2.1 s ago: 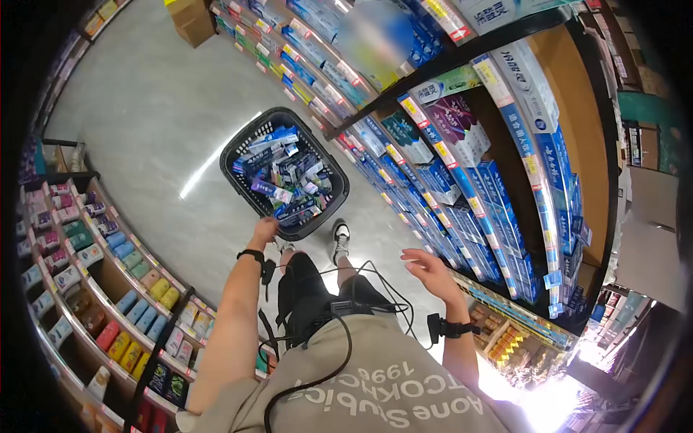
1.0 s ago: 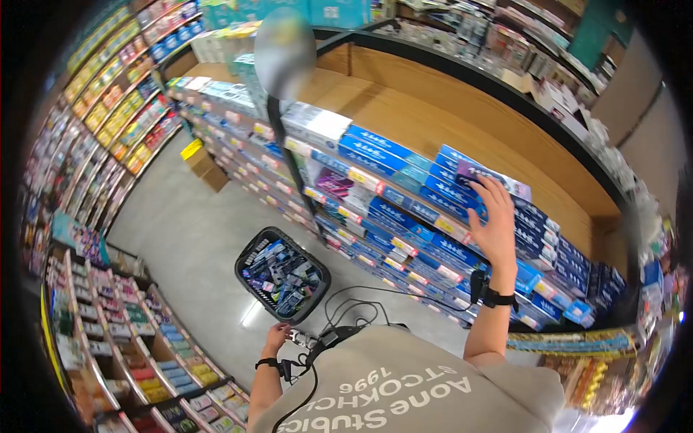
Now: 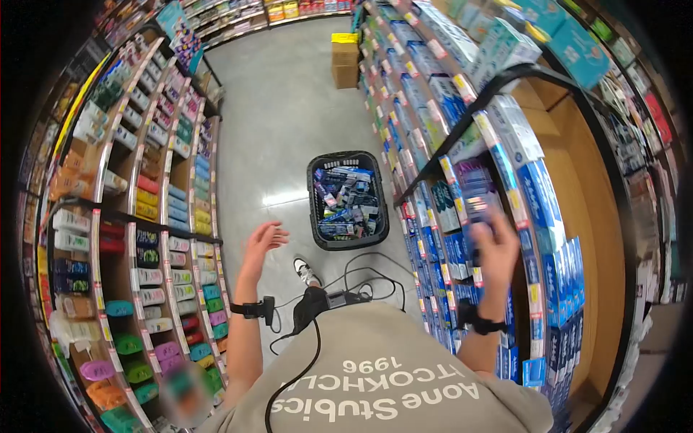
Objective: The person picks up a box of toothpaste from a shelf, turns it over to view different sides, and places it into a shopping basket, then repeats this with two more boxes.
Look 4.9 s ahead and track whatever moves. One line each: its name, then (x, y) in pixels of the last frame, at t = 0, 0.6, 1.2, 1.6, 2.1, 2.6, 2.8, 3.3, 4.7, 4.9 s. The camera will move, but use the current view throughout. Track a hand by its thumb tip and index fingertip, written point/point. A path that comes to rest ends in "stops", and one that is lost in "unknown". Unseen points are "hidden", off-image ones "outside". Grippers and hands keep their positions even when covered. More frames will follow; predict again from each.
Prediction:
purple toothpaste box: (479, 220) (262, 209) (205, 190) (189, 202) (175, 207) (173, 211) (174, 209) (205, 196) (214, 180) (222, 184)
left hand: (273, 229)/(281, 224) (256, 226)/(253, 201) (187, 214)/(178, 185) (173, 225)/(160, 194) (165, 229)/(143, 189) (170, 233)/(148, 202) (171, 230)/(151, 208) (192, 213)/(177, 185) (200, 198)/(186, 155) (208, 203)/(191, 155)
right hand: (473, 232)/(483, 209) (271, 226)/(265, 191) (234, 209)/(232, 163) (210, 219)/(209, 185) (194, 219)/(191, 187) (187, 221)/(184, 192) (189, 218)/(187, 190) (220, 209)/(228, 184) (232, 196)/(243, 170) (241, 201)/(250, 173)

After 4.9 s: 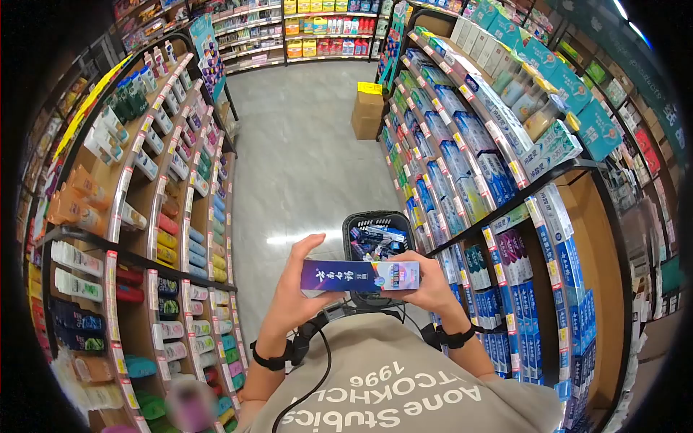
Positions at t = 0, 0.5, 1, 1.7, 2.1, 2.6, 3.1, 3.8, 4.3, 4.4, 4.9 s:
purple toothpaste box: (361, 276) (426, 310) (485, 351) (536, 364) (521, 374) stops
left hand: (341, 295)/(323, 240) (409, 332)/(395, 288) (476, 366)/(455, 349) (528, 378)/(549, 334) (509, 397)/(534, 352) (500, 388)/(521, 344) (502, 384)/(515, 346) (507, 388)/(510, 358) (506, 402)/(517, 352) stops
right hand: (383, 295)/(389, 265) (444, 326)/(447, 298) (490, 346)/(518, 299) (533, 367)/(547, 351) (523, 370)/(532, 357) (518, 385)/(531, 365) (521, 391)/(528, 369) (516, 384)/(530, 358) stops

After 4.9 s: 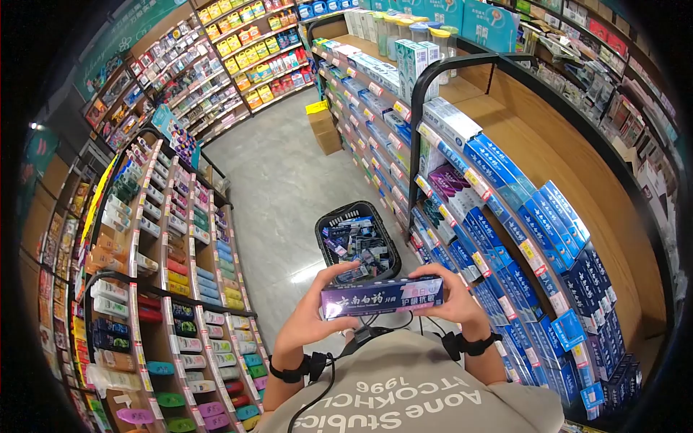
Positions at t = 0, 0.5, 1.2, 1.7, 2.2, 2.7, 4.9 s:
purple toothpaste box: (382, 298) (385, 296) (366, 296) (365, 271) (391, 271) (380, 263) hidden
left hand: (362, 326)/(350, 265) (363, 325)/(352, 267) (336, 309)/(329, 286) (317, 287)/(315, 269) (295, 391)/(299, 394) (249, 352)/(252, 353) unknown
right hand: (413, 316)/(411, 277) (417, 315)/(416, 275) (403, 317)/(394, 257) (392, 283)/(386, 260) (399, 271)/(398, 274) (378, 260)/(382, 262) unknown

